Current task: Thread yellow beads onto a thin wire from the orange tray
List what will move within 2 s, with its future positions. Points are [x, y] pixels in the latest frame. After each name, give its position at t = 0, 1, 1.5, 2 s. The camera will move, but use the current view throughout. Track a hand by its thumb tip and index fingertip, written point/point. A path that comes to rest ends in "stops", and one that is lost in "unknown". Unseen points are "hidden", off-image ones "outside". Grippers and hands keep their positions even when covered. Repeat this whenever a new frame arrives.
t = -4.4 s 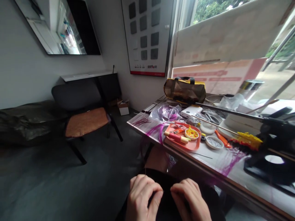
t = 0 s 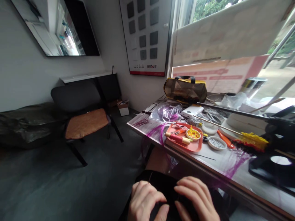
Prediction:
red-orange lighter: [179, 132] [176, 131] [169, 181] [165, 187]
thin wire: [150, 178] [153, 171] [152, 181] hidden
left hand: [164, 202]/[164, 204] [151, 181]/[158, 202] [142, 184]/[142, 213] unknown
right hand: [182, 192]/[180, 186] [178, 129]/[174, 131] [169, 172]/[165, 197] [162, 168]/[165, 202]

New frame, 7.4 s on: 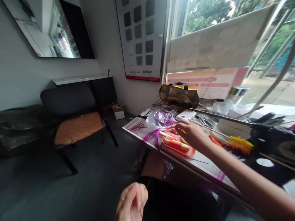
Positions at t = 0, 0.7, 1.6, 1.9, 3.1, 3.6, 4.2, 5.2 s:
thin wire: [148, 184] hidden hidden [160, 183] [163, 182] hidden hidden hidden
yellow tube bead: hidden [169, 192] [163, 194] [164, 194] [164, 186] [160, 188] hidden hidden
left hand: [136, 184]/[137, 210] [155, 190]/[159, 187] [160, 198]/[158, 204] [163, 196]/[162, 209] [164, 199]/[162, 201] [160, 195]/[159, 194] [155, 207]/[160, 205] [155, 203]/[160, 203]
right hand: [177, 131]/[178, 135] [173, 187]/[164, 170] [166, 191]/[164, 197] [164, 196]/[161, 199] [161, 188]/[162, 197] [171, 193]/[160, 183] outside/[163, 217] outside/[164, 216]

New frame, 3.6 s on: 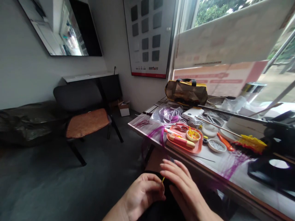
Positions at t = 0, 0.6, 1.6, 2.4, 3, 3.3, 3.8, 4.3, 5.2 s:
yellow tube bead: [163, 180] hidden hidden [160, 171] [158, 169] hidden hidden hidden hidden
left hand: [163, 186]/[162, 186] [158, 197]/[163, 195] [158, 194]/[163, 194] [157, 176]/[161, 185] [160, 174]/[160, 177] [162, 175]/[159, 174] [162, 172]/[162, 181] [159, 179]/[168, 183] [159, 177]/[166, 180]
right hand: [174, 186]/[164, 176] [177, 212]/[166, 206] [175, 213]/[167, 206] [156, 170]/[158, 175] [162, 169]/[156, 173] [168, 190]/[159, 183] [160, 168]/[160, 176] [155, 164]/[160, 169] [157, 161]/[159, 166]

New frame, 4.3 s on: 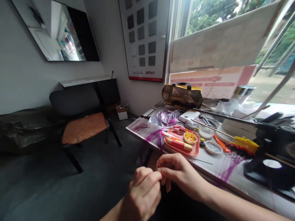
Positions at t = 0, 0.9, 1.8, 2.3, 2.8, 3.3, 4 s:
left hand: [157, 184]/[166, 188] [157, 182]/[164, 185] [159, 183]/[169, 187] [164, 176]/[162, 177] [158, 172]/[163, 180] [158, 178]/[166, 185] [164, 177]/[161, 178]
right hand: [153, 169]/[158, 173] [154, 166]/[157, 171] [154, 165]/[158, 172] [168, 185]/[158, 185] [158, 161]/[162, 168] [155, 156]/[159, 162] [168, 183]/[160, 184]

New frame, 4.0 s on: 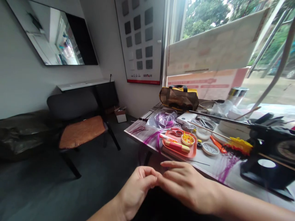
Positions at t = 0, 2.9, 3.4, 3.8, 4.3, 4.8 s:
thin wire: hidden hidden hidden [162, 202] [164, 201] [141, 180]
yellow tube bead: hidden hidden hidden [164, 206] [165, 208] [165, 213]

